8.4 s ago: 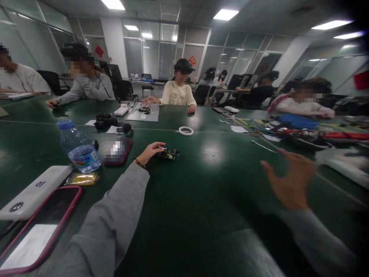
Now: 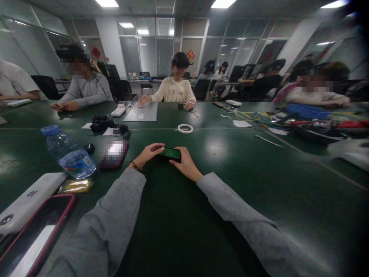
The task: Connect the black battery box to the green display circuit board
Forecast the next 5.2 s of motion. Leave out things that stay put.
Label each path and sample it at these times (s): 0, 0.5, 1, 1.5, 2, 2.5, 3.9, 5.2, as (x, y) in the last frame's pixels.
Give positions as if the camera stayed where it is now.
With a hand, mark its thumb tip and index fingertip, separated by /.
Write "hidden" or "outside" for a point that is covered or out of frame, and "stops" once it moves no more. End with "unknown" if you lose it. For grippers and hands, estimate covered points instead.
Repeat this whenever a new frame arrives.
green display circuit board: (171, 154) (172, 153) (170, 154) (167, 153) (164, 152) (164, 150) (165, 155) (163, 157)
black battery box: (171, 156) (172, 154) (170, 152) (169, 152) (169, 155) (168, 153) (180, 149) (176, 151)
left hand: (164, 149)/(165, 145) (164, 151)/(164, 145) (163, 151)/(163, 144) (161, 149)/(161, 142) (161, 157)/(163, 144) (158, 156)/(161, 142) (162, 153)/(164, 145) (162, 152)/(164, 147)
right hand: (172, 161)/(175, 150) (173, 161)/(176, 148) (177, 154)/(177, 146) (178, 159)/(173, 146) (170, 163)/(170, 150) (173, 161)/(171, 149) (182, 155)/(184, 145) (178, 158)/(178, 146)

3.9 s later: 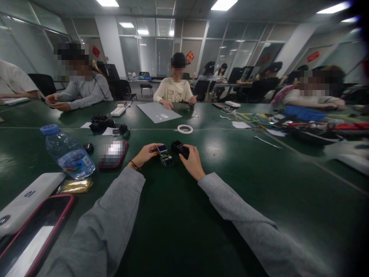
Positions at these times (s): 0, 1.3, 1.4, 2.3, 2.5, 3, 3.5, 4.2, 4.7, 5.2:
black battery box: (180, 149) (176, 151) (175, 151) (174, 152) (174, 153) (177, 152) (172, 153) (172, 153) (173, 152) (177, 150)
right hand: (182, 155)/(184, 146) (178, 158)/(178, 146) (177, 158)/(177, 147) (180, 153)/(182, 138) (177, 155)/(179, 141) (178, 157)/(178, 147) (172, 160)/(171, 151) (171, 160)/(172, 151) (175, 158)/(174, 149) (181, 151)/(182, 145)

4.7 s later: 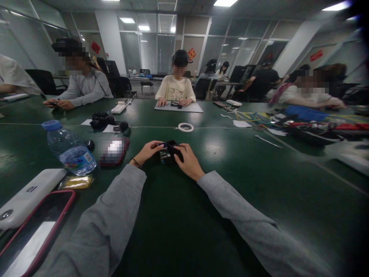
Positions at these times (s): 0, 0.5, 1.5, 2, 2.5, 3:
black battery box: (175, 150) (179, 148) (276, 169) hidden hidden hidden
right hand: (177, 155)/(175, 147) (182, 149)/(183, 143) (255, 165)/(260, 159) unknown

